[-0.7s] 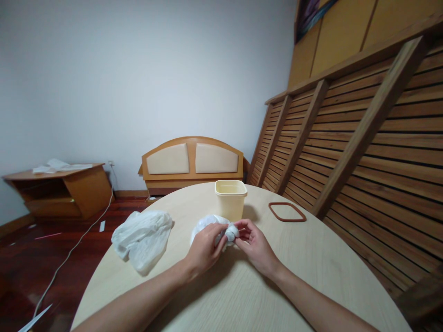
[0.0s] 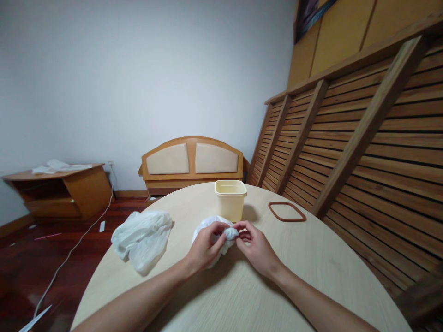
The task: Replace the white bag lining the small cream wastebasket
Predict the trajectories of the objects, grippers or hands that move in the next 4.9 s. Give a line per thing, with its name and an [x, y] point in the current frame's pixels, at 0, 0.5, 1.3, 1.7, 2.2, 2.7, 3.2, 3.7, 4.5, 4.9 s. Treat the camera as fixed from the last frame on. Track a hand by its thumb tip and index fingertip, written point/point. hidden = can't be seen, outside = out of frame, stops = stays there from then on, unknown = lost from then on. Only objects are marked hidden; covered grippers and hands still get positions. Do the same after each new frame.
knotted white plastic bag: [213, 230] [220, 230] [228, 240] [240, 246] [258, 258] [285, 253] [312, 242] [308, 230] stops
brown plastic rim ring: [287, 212] [287, 212] [287, 212] [287, 212] [287, 212] [287, 212] [284, 212] [277, 205] stops
left hand: [227, 235]/[231, 231] [231, 253]/[236, 231] [225, 239]/[221, 220] [229, 256]/[235, 234] [231, 264]/[243, 245] [230, 265]/[236, 251] [229, 265]/[236, 251] [230, 265]/[236, 251] [199, 224]/[199, 215] [176, 223]/[173, 219]
right hand: [233, 240]/[231, 231] [239, 234]/[240, 231] [235, 258]/[232, 227] [231, 273]/[230, 226] [240, 266]/[239, 229] [265, 238]/[272, 225] [288, 223]/[301, 218] [277, 218]/[283, 210] [253, 227]/[254, 218] [247, 232]/[249, 224]

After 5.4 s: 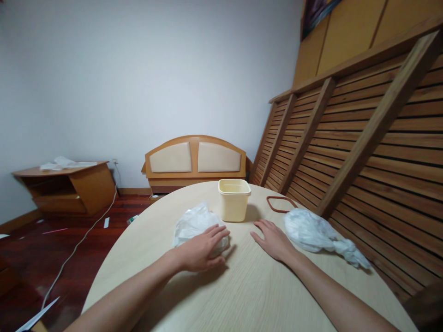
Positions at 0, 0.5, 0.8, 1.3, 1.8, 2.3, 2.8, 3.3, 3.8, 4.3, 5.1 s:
loose white plastic bag: [198, 229] [207, 243] [209, 241] [238, 251] [246, 256] [248, 257] [239, 254] [243, 244] [241, 247] [234, 274] [228, 266]
left hand: [221, 258]/[230, 232] [218, 235]/[221, 223] [204, 220]/[204, 212] [211, 228]/[216, 219] [223, 251]/[231, 237] [218, 221]/[218, 226] [212, 211]/[210, 214] [202, 207]/[200, 211] [200, 207]/[199, 205] [199, 211]/[202, 211] [202, 214]/[207, 215]
right hand: [252, 232]/[254, 224] [251, 231]/[250, 226] [238, 245]/[234, 229] [244, 236]/[244, 238] [247, 246]/[248, 247] [254, 225]/[254, 220] [255, 242]/[254, 233] [273, 217]/[269, 216] [270, 209]/[270, 210] [258, 275]/[252, 267] [270, 240]/[274, 232]

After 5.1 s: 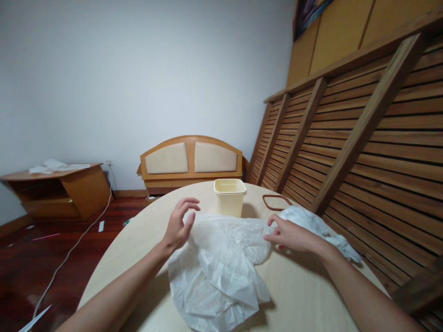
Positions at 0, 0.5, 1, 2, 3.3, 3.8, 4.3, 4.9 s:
loose white plastic bag: [219, 264] [224, 248] [220, 240] [234, 239] [236, 236] [231, 236] [222, 224] [228, 231]
left hand: [195, 214]/[201, 214] [224, 268]/[240, 271] [206, 240]/[210, 248] [229, 276]/[230, 250] [211, 272]/[218, 257] [206, 220]/[205, 224] [185, 204]/[183, 206] [218, 231]/[219, 216]
right hand: [264, 237]/[268, 229] [267, 222]/[267, 216] [257, 230]/[259, 219] [264, 211]/[266, 198] [274, 211]/[279, 206] [255, 240]/[268, 240] [263, 243]/[260, 245] [256, 228]/[248, 216]

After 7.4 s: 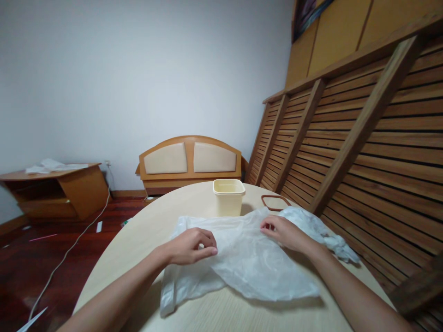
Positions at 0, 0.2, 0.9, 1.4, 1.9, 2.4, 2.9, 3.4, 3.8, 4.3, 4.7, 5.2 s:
loose white plastic bag: [235, 256] [234, 256] [226, 258] [222, 261] [222, 264] [219, 262] [218, 265] [218, 266] [215, 257] [219, 261] [212, 259] [212, 260]
left hand: [218, 254]/[215, 258] [220, 254]/[222, 241] [211, 229]/[213, 222] [220, 239]/[223, 240] [223, 242]/[224, 228] [219, 236]/[225, 236] [219, 227]/[218, 227] [221, 229]/[220, 230] [211, 221]/[215, 221] [225, 243]/[227, 228] [214, 233]/[218, 232] [222, 243]/[224, 233]
right hand: [262, 229]/[262, 232] [258, 220]/[258, 224] [248, 238]/[246, 225] [244, 243]/[237, 222] [245, 226]/[240, 227] [237, 236]/[239, 235] [231, 242]/[230, 225] [236, 233]/[234, 233] [241, 233]/[236, 223] [242, 234]/[236, 232] [234, 251]/[232, 229] [237, 234]/[236, 228]

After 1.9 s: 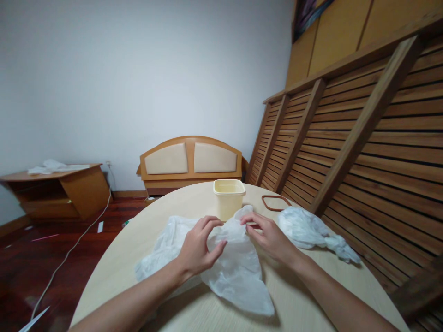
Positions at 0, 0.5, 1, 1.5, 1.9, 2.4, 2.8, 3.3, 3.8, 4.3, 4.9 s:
loose white plastic bag: [223, 263] [220, 261] [219, 264] [219, 265] [216, 256] [220, 260] [212, 258] [213, 259] [213, 258] [214, 257] [217, 257]
left hand: [224, 242]/[225, 227] [220, 236]/[226, 236] [219, 226]/[218, 227] [222, 229]/[220, 230] [211, 221]/[216, 221] [225, 243]/[227, 228] [215, 233]/[219, 232] [222, 242]/[225, 233] [213, 236]/[220, 226] [232, 250]/[224, 215] [231, 251]/[225, 223]
right hand: [245, 226]/[240, 227] [237, 236]/[239, 235] [232, 241]/[230, 224] [236, 233]/[234, 232] [241, 233]/[236, 223] [242, 233]/[236, 231] [234, 250]/[233, 229] [238, 233]/[236, 227] [232, 233]/[232, 232] [235, 228]/[233, 224] [231, 235]/[231, 229]

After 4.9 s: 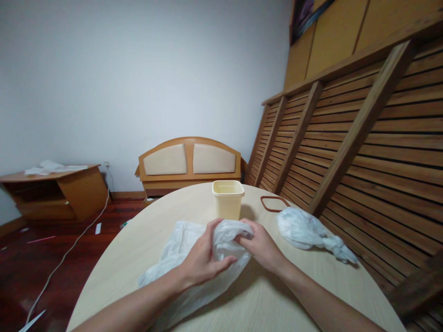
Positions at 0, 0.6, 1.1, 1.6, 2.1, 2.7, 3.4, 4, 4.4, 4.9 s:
loose white plastic bag: [215, 258] [221, 248] [225, 245] [222, 244] [216, 220] [209, 170] [210, 193] [214, 219] [213, 223] [212, 217]
small cream wastebasket: [228, 200] [228, 200] [228, 200] [228, 200] [228, 200] [228, 200] [229, 200] [236, 219] stops
left hand: [229, 253]/[223, 225] [223, 266]/[223, 249] [215, 260]/[221, 234] [209, 244]/[221, 237] [211, 216]/[223, 208] [200, 156]/[213, 144] [211, 174]/[220, 170] [226, 193]/[231, 191] [229, 203]/[230, 179] [209, 203]/[210, 188]
right hand: [229, 237]/[229, 230] [252, 230]/[248, 229] [266, 241]/[260, 238] [252, 265]/[239, 218] [242, 226]/[231, 219] [222, 169]/[221, 157] [229, 193]/[232, 186] [234, 212]/[237, 209] [232, 197]/[228, 192] [232, 198]/[231, 199]

